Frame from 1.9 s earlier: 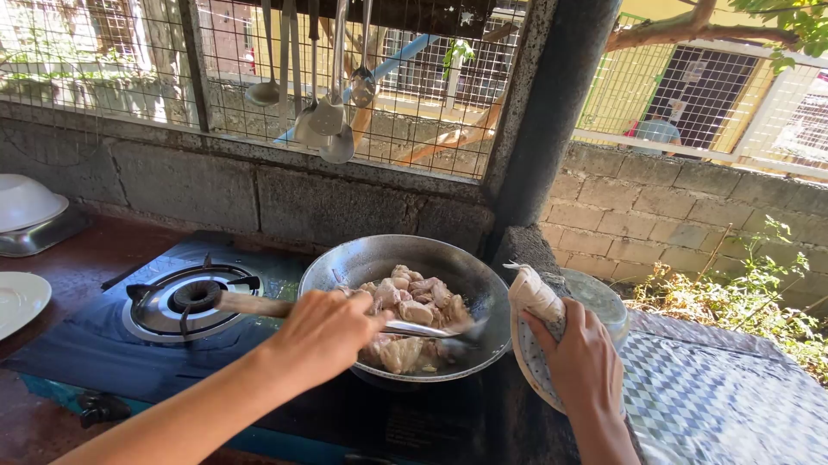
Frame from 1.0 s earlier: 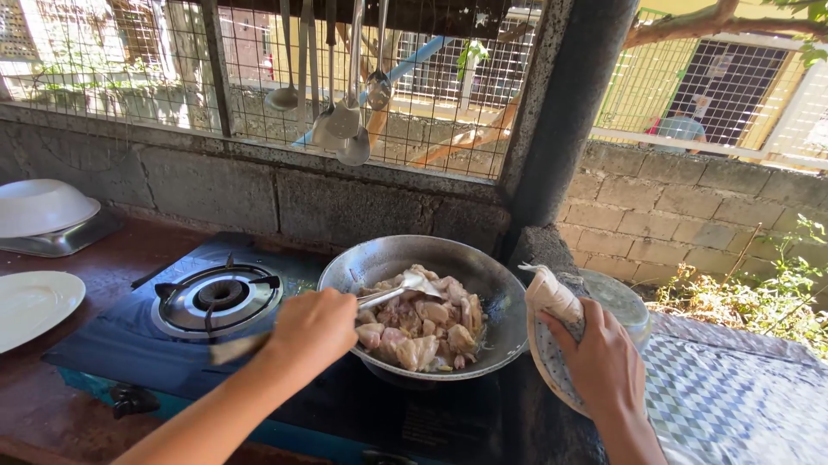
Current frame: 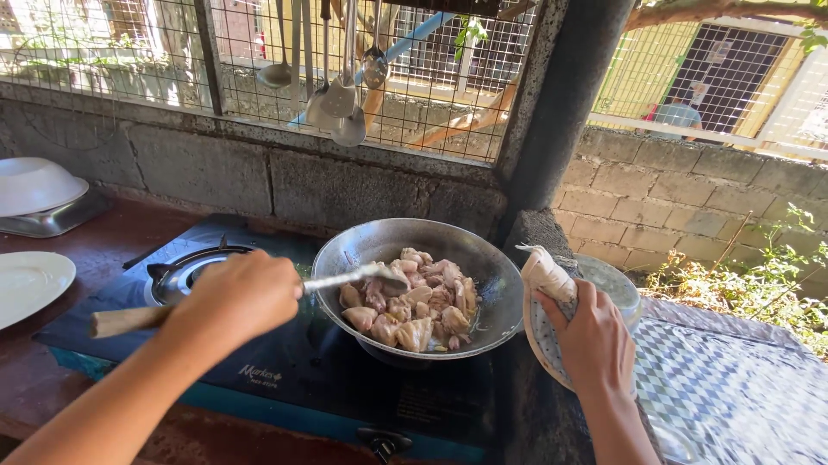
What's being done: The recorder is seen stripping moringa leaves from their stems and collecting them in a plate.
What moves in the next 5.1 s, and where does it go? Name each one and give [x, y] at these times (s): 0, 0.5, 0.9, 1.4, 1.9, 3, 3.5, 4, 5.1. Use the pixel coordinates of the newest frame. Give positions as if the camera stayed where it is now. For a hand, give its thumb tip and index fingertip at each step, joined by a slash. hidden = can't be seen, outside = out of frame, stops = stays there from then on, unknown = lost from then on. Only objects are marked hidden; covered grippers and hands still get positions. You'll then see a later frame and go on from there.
metal spatula with wooden handle: [285, 289] [262, 268] [251, 272] [336, 309] [334, 297] [343, 325] [353, 342] [425, 434] [129, 403]
quilted cloth pot holder: [550, 314] [552, 315] [553, 318] [552, 312] [554, 309] [724, 390] outside outside hidden
left hand: [291, 295]/[278, 298] [270, 275]/[266, 277] [259, 281]/[250, 283] [338, 309]/[330, 315] [333, 306]/[332, 305] [325, 346]/[319, 359] [325, 369]/[341, 386] [405, 460]/outside [135, 433]/[151, 430]
right hand: [537, 295]/[576, 286] [539, 296]/[579, 287] [541, 298]/[578, 287] [541, 295]/[579, 286] [540, 293]/[581, 282] [724, 370]/[782, 365] outside outside [198, 454]/[211, 432]

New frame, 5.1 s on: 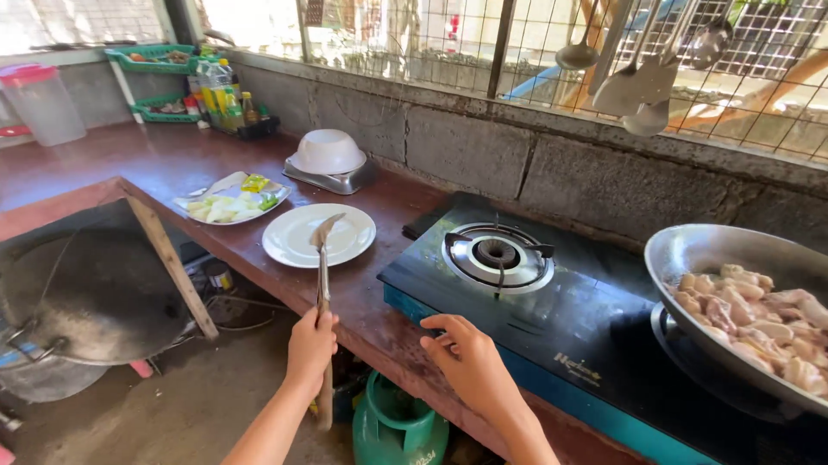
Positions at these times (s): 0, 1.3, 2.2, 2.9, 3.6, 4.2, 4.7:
left hand: [330, 315]/[337, 316] [295, 253]/[281, 250] [501, 387]/[499, 367] outside/[613, 458] outside outside outside
right hand: [424, 341]/[425, 327] [486, 366]/[489, 351] outside/[606, 463] outside outside outside outside

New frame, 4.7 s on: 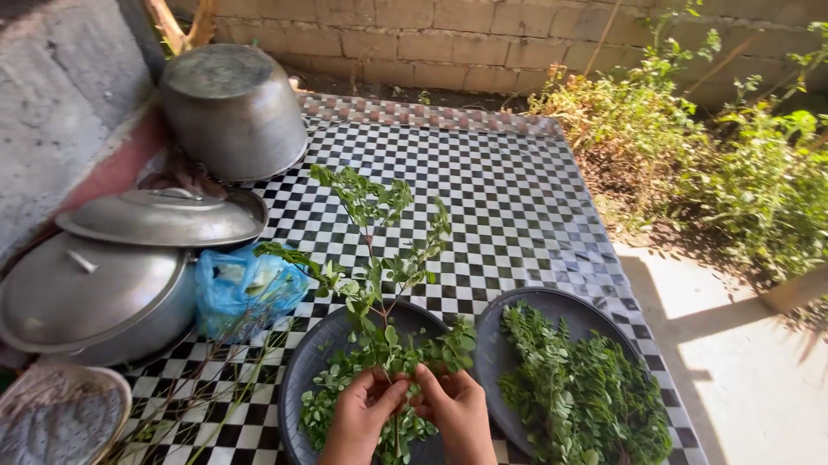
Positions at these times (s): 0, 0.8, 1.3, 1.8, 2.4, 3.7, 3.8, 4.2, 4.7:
leafy moringa sprig: [379, 291] [328, 287] [323, 279] [389, 307] [365, 280] [378, 303] [376, 304] [382, 299] [364, 303]
left hand: [401, 382]/[400, 383] [384, 372]/[380, 363] [324, 353]/[320, 346] [362, 380]/[362, 369] [358, 376]/[339, 389] [399, 383]/[399, 382] [392, 386]/[391, 383] [397, 382]/[396, 380] [375, 397]/[374, 403]
right hand: [421, 368]/[419, 372] [397, 373]/[400, 370] [417, 373]/[428, 362] [372, 376]/[363, 363] [426, 348]/[406, 357] [417, 379]/[411, 360] [425, 370]/[425, 355] [419, 370]/[420, 356] [412, 364]/[416, 356]

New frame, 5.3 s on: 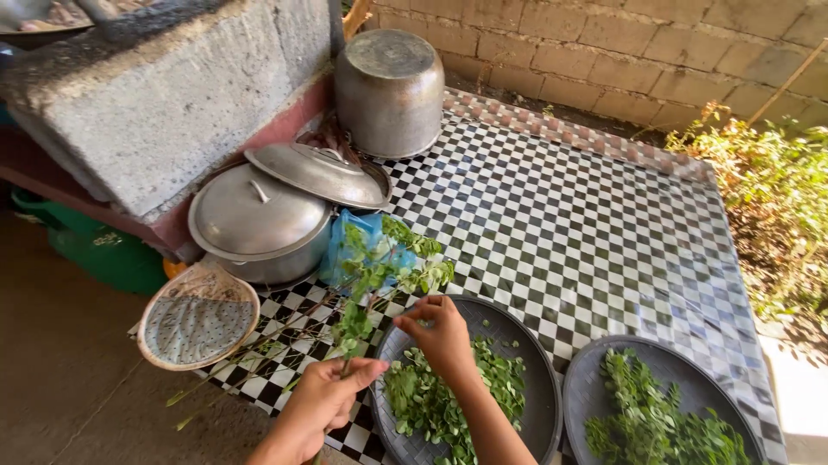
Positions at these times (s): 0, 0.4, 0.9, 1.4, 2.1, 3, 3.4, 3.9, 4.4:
leafy moringa sprig: [370, 284] [323, 266] [394, 259] [373, 247] [435, 261] [416, 251] [384, 224] [485, 281] [491, 356]
left hand: [372, 368]/[380, 376] [333, 355]/[345, 342] [414, 349]/[419, 338] [411, 323]/[410, 318] [428, 352]/[424, 346] [420, 336]/[413, 331] [391, 311]/[389, 303] [416, 317]/[417, 330] [446, 331]/[439, 341]
right hand: [396, 323]/[405, 320] [402, 308]/[407, 314] [430, 349]/[429, 348] [464, 363]/[463, 361] [438, 357]/[436, 348] [449, 352]/[449, 347] [490, 364]/[492, 345] [488, 316]/[481, 290] [466, 345]/[455, 312]

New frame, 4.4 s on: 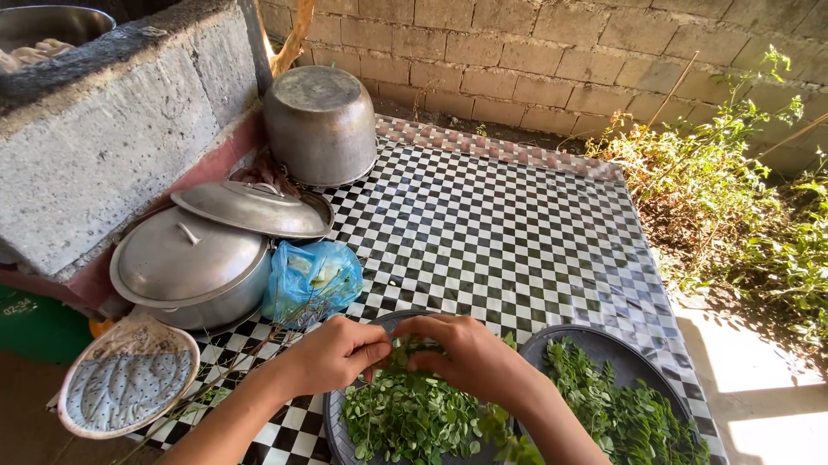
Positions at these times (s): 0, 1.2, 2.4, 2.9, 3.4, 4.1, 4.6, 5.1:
leafy moringa sprig: [433, 368] [409, 374] [338, 381] [326, 391] [308, 379] [285, 388] [316, 399] [335, 400]
left hand: [389, 351]/[384, 361] [406, 304]/[403, 292] [401, 327]/[401, 326] [400, 340]/[397, 339] [376, 331]/[375, 335] [363, 322]/[364, 325] [378, 327]/[379, 322] [402, 345]/[396, 340]
right hand: [406, 361]/[393, 330] [402, 352]/[406, 333] [416, 331]/[413, 325] [410, 340]/[409, 337] [418, 346]/[410, 335] [432, 347]/[434, 345] [435, 335]/[423, 336] [443, 326]/[428, 314]

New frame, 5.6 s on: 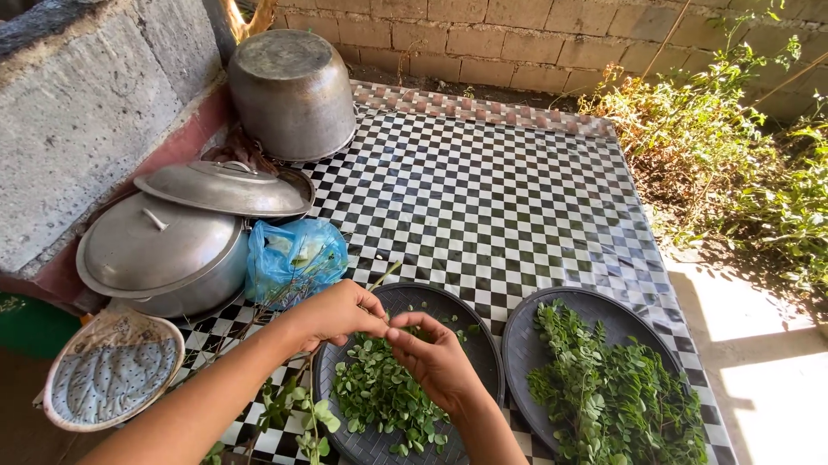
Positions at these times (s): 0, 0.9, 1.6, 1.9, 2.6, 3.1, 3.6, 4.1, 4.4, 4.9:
leafy moringa sprig: [308, 368] [301, 369] [294, 366] [308, 363] [295, 375] [311, 373] [353, 364] [355, 362] [384, 321] [350, 348]
left hand: [385, 330]/[382, 330] [374, 324]/[372, 323] [373, 323]/[371, 322] [382, 329]/[380, 327] [354, 284]/[354, 309] [355, 280]/[366, 306] [363, 268]/[361, 285] [381, 268]/[380, 277] [398, 314]/[406, 275] [392, 324]/[392, 317]
right hand: [400, 332]/[399, 320] [409, 331]/[406, 325] [427, 347]/[423, 334] [404, 336]/[403, 314] [369, 340]/[368, 329] [348, 307]/[348, 302] [409, 304]/[409, 305] [368, 363]/[367, 359] [396, 315]/[392, 317] [401, 321]/[403, 313]

